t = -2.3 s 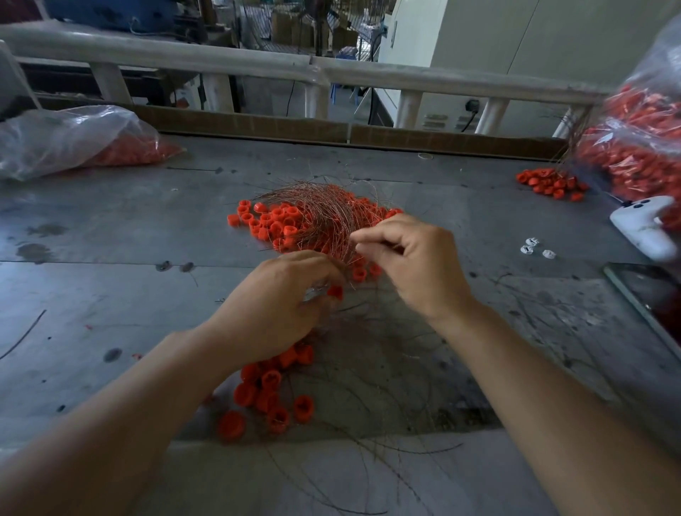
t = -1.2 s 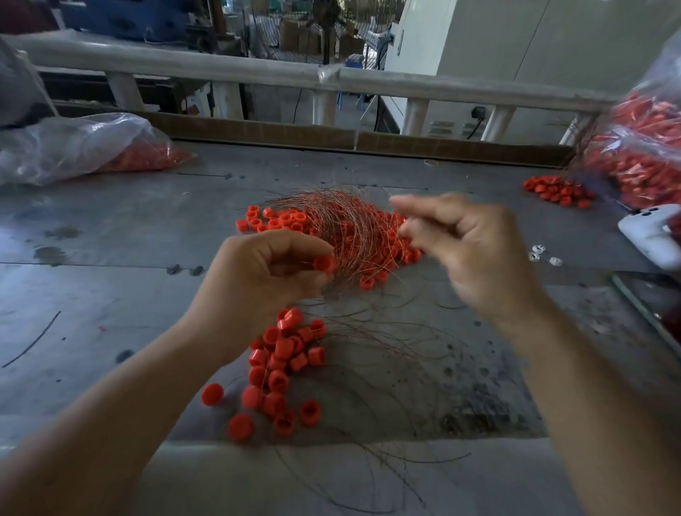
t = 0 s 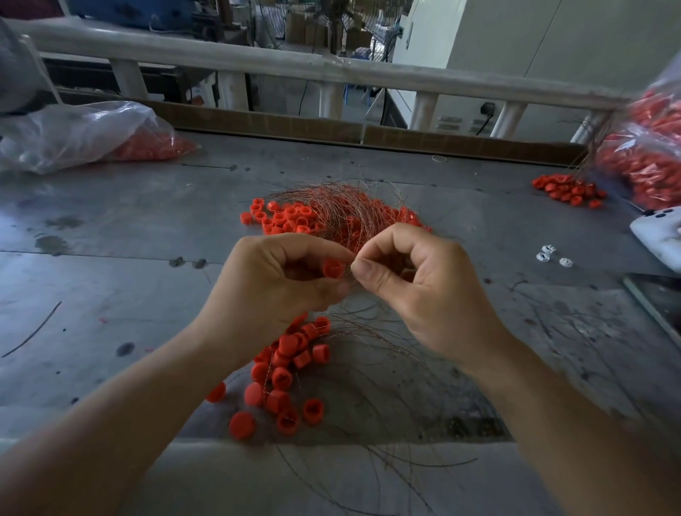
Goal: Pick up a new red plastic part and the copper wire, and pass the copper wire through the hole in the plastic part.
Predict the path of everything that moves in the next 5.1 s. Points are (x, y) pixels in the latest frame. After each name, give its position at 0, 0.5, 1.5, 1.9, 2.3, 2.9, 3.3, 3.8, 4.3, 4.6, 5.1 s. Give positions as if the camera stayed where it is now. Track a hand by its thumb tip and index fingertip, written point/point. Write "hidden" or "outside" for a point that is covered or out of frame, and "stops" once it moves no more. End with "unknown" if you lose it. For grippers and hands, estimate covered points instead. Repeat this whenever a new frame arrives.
red plastic cap with copper wire: (333, 269) (344, 267) (349, 257) (349, 259) (345, 254) (356, 271) (352, 269) (351, 270) (344, 268) stops
small red plastic insert: hidden hidden hidden hidden hidden hidden hidden hidden (390, 243) (360, 261) (347, 266)
left hand: (363, 295)/(372, 253) (353, 295)/(375, 258) (330, 276)/(365, 247) (329, 277)/(362, 248) (331, 275)/(355, 246) (339, 288)/(366, 264) (337, 285)/(362, 261) (337, 289)/(362, 262) (334, 285)/(360, 260) stops
right hand: (341, 264)/(349, 270) (345, 262)/(352, 271) (355, 256)/(360, 267) (354, 258)/(358, 269) (369, 259)/(369, 242) (438, 218)/(433, 222) (449, 251)/(436, 228) (445, 260)/(449, 250) (383, 261)/(386, 231) (355, 286)/(354, 256) (338, 279)/(334, 246)

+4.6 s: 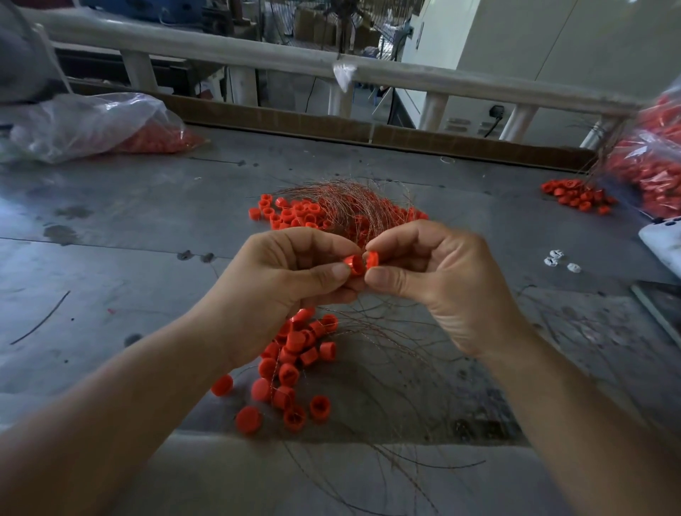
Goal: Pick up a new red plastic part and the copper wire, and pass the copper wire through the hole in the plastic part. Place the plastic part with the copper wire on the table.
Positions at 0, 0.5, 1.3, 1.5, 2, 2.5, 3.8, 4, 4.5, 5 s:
red plastic cap with copper wire: (354, 265) (351, 266) (357, 278) (357, 279) (360, 293) (360, 294) hidden hidden hidden hidden
small red plastic insert: (372, 260) (359, 264) hidden hidden hidden hidden hidden hidden hidden hidden
left hand: (348, 279)/(370, 262) (348, 281)/(369, 259) (354, 293)/(379, 275) (351, 291)/(377, 272) (359, 301)/(373, 260) (378, 314)/(385, 235) (325, 331)/(329, 311) (315, 276)/(307, 284) (270, 253)/(309, 234) (288, 263)/(291, 258)
right hand: (367, 284)/(367, 254) (349, 278)/(347, 244) (352, 289)/(351, 261) (348, 290)/(349, 259) (339, 302)/(327, 282) (348, 299)/(341, 296) (342, 325)/(360, 329) (342, 324)/(358, 328) (357, 293)/(368, 304) (392, 250)/(400, 264)

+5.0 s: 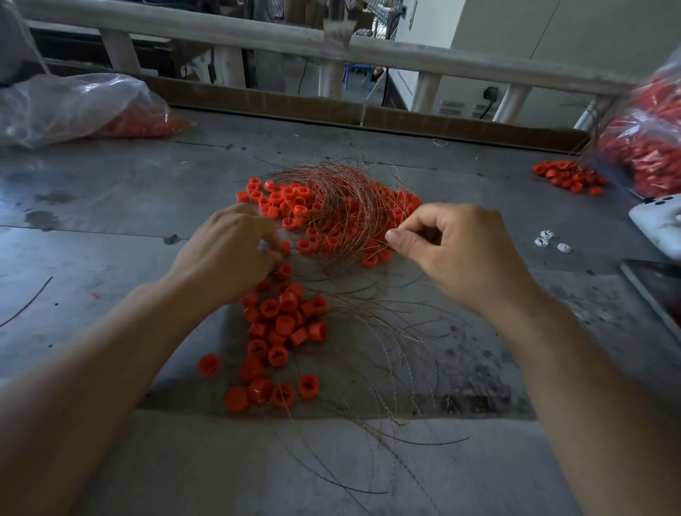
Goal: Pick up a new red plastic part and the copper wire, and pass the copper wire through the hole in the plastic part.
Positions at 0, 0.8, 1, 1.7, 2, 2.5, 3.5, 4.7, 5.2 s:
red plastic cap with copper wire: (284, 248) (292, 225) (291, 229) (327, 246) (329, 242) (335, 262) (332, 249) (331, 231) (338, 235)
left hand: (278, 246)/(280, 241) (304, 239)/(306, 224) (303, 243)/(310, 229) (340, 258)/(348, 227) (327, 255)/(333, 225) (332, 273)/(342, 250) (348, 273)/(351, 237) (335, 257)/(361, 215) (339, 261)/(360, 227)
right hand: (381, 229)/(389, 243) (391, 240)/(402, 251) (396, 243)/(403, 257) (394, 208)/(399, 222) (421, 174)/(416, 236) (395, 201)/(385, 216) (387, 209)/(392, 200) (359, 234)/(364, 237) (355, 249)/(359, 253)

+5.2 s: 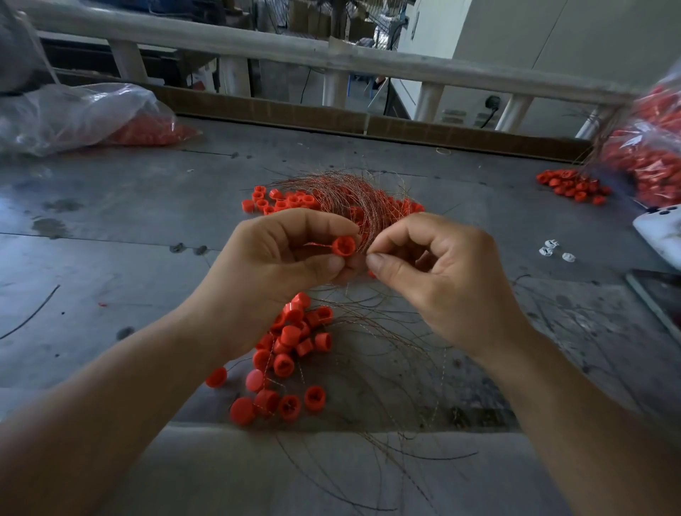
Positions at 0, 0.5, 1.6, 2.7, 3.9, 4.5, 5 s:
red plastic cap with copper wire: (344, 246) (351, 248) (355, 261) (348, 254) (343, 257) (345, 264) (346, 264)
small red plastic insert: hidden hidden hidden (414, 232) (351, 256) hidden hidden
left hand: (345, 271)/(365, 238) (339, 269)/(368, 237) (343, 281)/(368, 254) (340, 273)/(364, 248) (338, 275)/(362, 252) (345, 283)/(360, 253) (344, 283)/(363, 258)
right hand: (359, 259)/(363, 263) (366, 258)/(367, 265) (350, 284)/(355, 280) (409, 231)/(407, 231) (343, 266)/(342, 242) (343, 273)/(343, 231) (346, 274)/(345, 244)

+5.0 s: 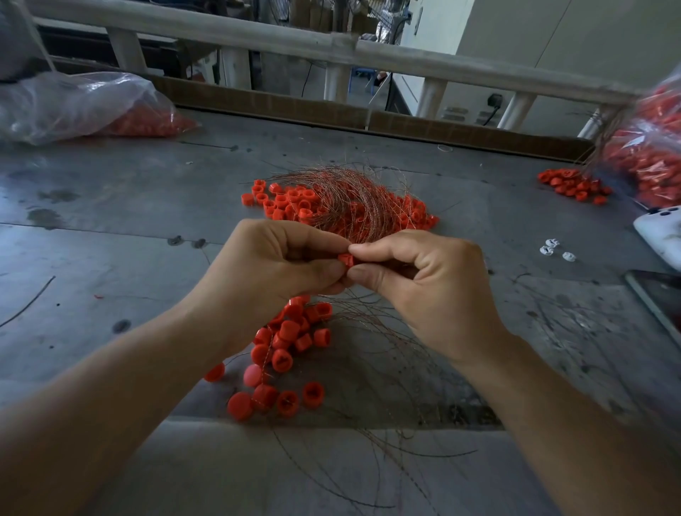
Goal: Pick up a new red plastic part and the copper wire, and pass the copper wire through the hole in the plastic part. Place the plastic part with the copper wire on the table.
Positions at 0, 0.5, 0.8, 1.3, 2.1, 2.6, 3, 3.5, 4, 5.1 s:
red plastic cap with copper wire: (346, 260) (348, 265) (348, 285) (356, 280) (356, 275) (327, 241) hidden hidden hidden hidden
left hand: (344, 279)/(363, 253) (342, 283)/(367, 259) (334, 303)/(359, 263) (380, 319)/(377, 215) (369, 303)/(386, 211) (327, 232)/(355, 196) (309, 255)/(327, 237) (310, 288)/(328, 286) (304, 253)/(314, 250) (275, 236)/(291, 217)
right hand: (345, 269)/(345, 239) (342, 274)/(346, 251) (333, 302)/(325, 244) (337, 283)/(338, 270) (337, 277)/(339, 273) (352, 257)/(345, 250) (363, 250)/(353, 251) (349, 288)/(353, 286) (352, 278)/(360, 283) (372, 249)/(377, 263)

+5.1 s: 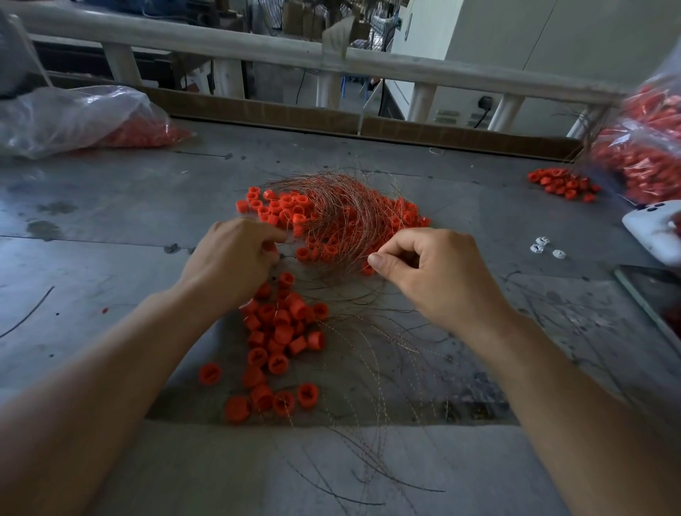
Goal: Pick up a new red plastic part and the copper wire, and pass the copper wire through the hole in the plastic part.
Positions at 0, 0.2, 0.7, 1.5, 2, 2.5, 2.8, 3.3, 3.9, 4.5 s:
red plastic cap with copper wire: hidden hidden hidden hidden hidden hidden hidden (275, 208) (298, 212) (340, 246)
left hand: (270, 241)/(286, 222) (269, 229)/(281, 220) (270, 235)/(279, 235) (334, 280)/(340, 274) (357, 279)/(371, 275) (342, 248)/(342, 238) (338, 242)/(351, 215) (270, 213)/(278, 198) (306, 227)/(320, 193) (349, 267)/(369, 219)
right hand: (365, 252)/(370, 265) (363, 251)/(369, 266) (360, 253)/(366, 267) (328, 277)/(317, 259) (356, 239)/(351, 231) (388, 209)/(392, 205) (386, 226)/(381, 192) (378, 258)/(357, 239) (408, 231)/(415, 227) (414, 196)/(420, 200)

